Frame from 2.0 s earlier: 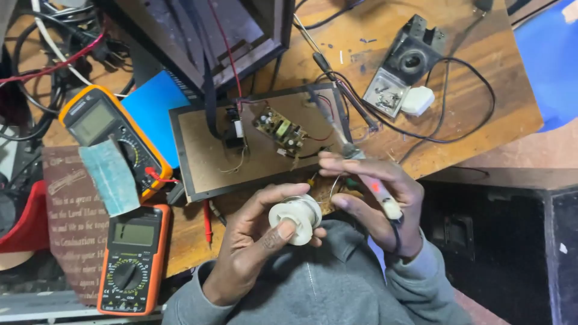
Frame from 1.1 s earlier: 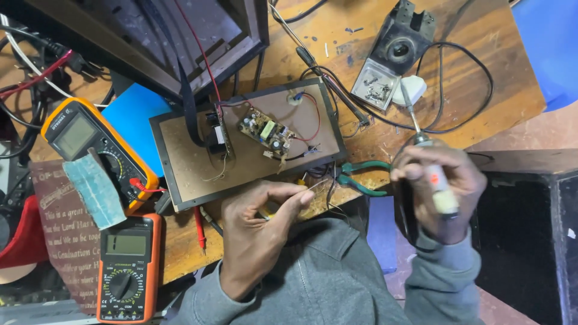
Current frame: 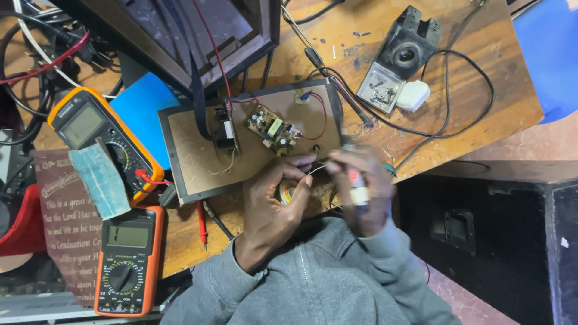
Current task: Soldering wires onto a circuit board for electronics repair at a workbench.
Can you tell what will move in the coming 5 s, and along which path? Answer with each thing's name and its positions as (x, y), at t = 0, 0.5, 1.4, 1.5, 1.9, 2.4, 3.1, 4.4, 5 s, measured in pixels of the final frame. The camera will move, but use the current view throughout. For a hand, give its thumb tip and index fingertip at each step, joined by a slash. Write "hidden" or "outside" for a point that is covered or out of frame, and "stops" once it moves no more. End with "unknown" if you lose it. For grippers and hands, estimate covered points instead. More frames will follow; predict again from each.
soldering iron with white handle: (352, 164) (401, 171) (399, 162) (398, 162) (396, 162) (397, 162) (404, 158) (396, 162) (396, 164)
right hand: (330, 162)/(333, 154) (410, 178)/(399, 161) (405, 175)/(390, 155) (406, 175)/(390, 153) (404, 174)/(389, 154) (403, 175)/(388, 155) (411, 170)/(397, 152) (402, 174)/(390, 156) (401, 175)/(389, 156)

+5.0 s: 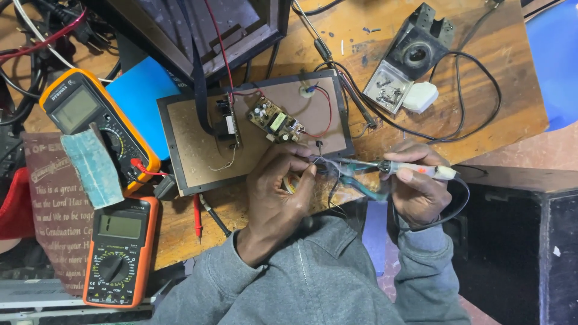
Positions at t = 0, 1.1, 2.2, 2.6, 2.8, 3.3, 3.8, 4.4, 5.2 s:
soldering iron with white handle: (400, 168) (400, 169) (392, 88) stops
white spool of solder wire: (290, 183) (290, 183) (243, 209) (226, 219) stops
left hand: (311, 167)/(311, 174) (315, 167)/(314, 171) (281, 204)/(272, 201) (312, 169)/(314, 155) (311, 160)/(307, 158) (316, 159)/(312, 143) (310, 163)/(310, 142) (310, 161)/(309, 143) (317, 152)/(315, 145)
right hand: (404, 180)/(393, 159) (406, 182)/(396, 162) (431, 91)/(431, 63) (318, 164)/(329, 153) (319, 160)/(328, 154) (316, 163)/(315, 165) (326, 138)/(327, 142) (318, 148)/(321, 150) (327, 144)/(323, 146)

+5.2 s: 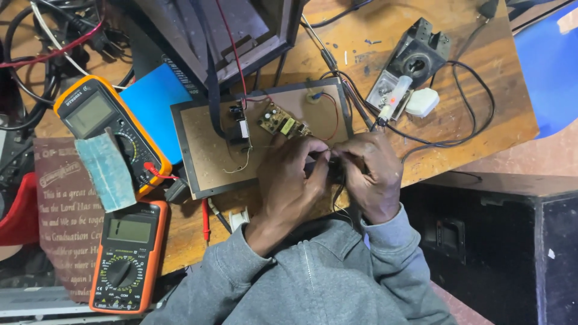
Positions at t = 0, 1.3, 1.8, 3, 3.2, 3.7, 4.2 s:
left hand: (328, 154)/(326, 147) (325, 154)/(321, 145) (324, 150)/(328, 141) (325, 151)/(325, 142) (321, 151)/(322, 142) (322, 148)/(319, 132) (317, 149)/(314, 134)
right hand: (338, 146)/(334, 148) (332, 147)/(334, 145) (330, 163)/(336, 159) (335, 154)/(336, 157) (328, 158)/(331, 157) (328, 158)/(328, 153) (331, 152)/(323, 154)

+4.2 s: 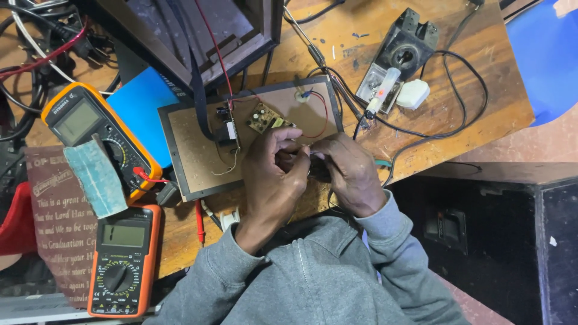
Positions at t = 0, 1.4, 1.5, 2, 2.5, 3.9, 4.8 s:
left hand: (303, 147)/(299, 133) (307, 152)/(304, 136) (308, 152)/(309, 141) (311, 148)/(308, 156) (312, 136)/(307, 141) (301, 182)/(314, 181) (316, 156)/(313, 149)
right hand: (318, 150)/(310, 152) (310, 153)/(311, 151) (312, 151)/(312, 151) (307, 163)/(318, 151) (313, 155)/(319, 152) (339, 147)/(337, 143) (318, 140)/(321, 137)

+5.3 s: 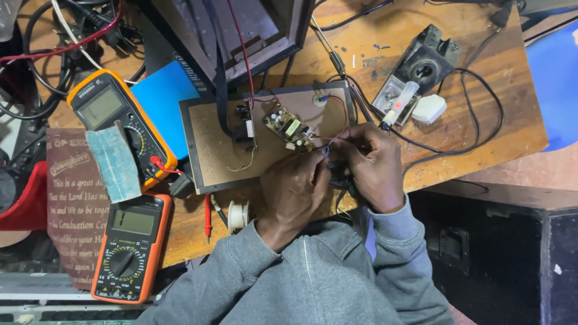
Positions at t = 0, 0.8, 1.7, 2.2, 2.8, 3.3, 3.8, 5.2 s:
short wire with white connector: (303, 149) (303, 149) (303, 149) (303, 149) (303, 149) (310, 156) (328, 167) (328, 172)
left hand: (325, 162)/(325, 160) (331, 163)/(334, 162) (320, 187)/(320, 174) (317, 239)/(321, 234) outside (292, 173)/(293, 145) (325, 175)/(324, 167) (325, 169)/(327, 154)
right hand: (336, 140)/(340, 135) (336, 139)/(339, 140) (348, 161)/(354, 150) (329, 155)/(337, 163) (317, 161)/(324, 149) (331, 153)/(333, 153) (334, 166)/(339, 161) (339, 163)/(345, 154)

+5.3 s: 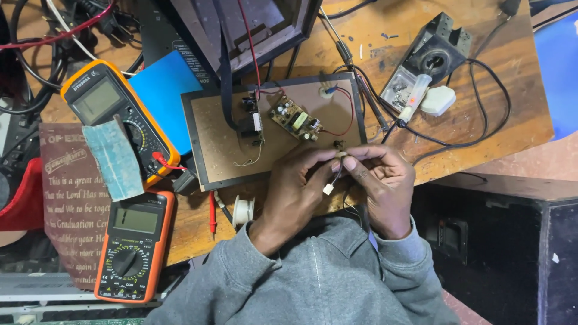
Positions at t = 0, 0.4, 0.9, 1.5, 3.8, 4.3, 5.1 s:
short wire with white connector: (339, 168) (342, 166) (346, 163) (360, 184) hidden hidden hidden
left hand: (336, 163)/(338, 151) (336, 172)/(332, 171) (344, 194)/(330, 184) (362, 191)/(366, 183) outside (345, 232)/(328, 237) (334, 301)/(339, 321)
right hand: (348, 158)/(354, 148) (334, 167)/(340, 155) (341, 188)/(345, 190) (363, 191)/(368, 181) (389, 308)/(395, 308) (343, 230)/(353, 221) (374, 299)/(380, 303)

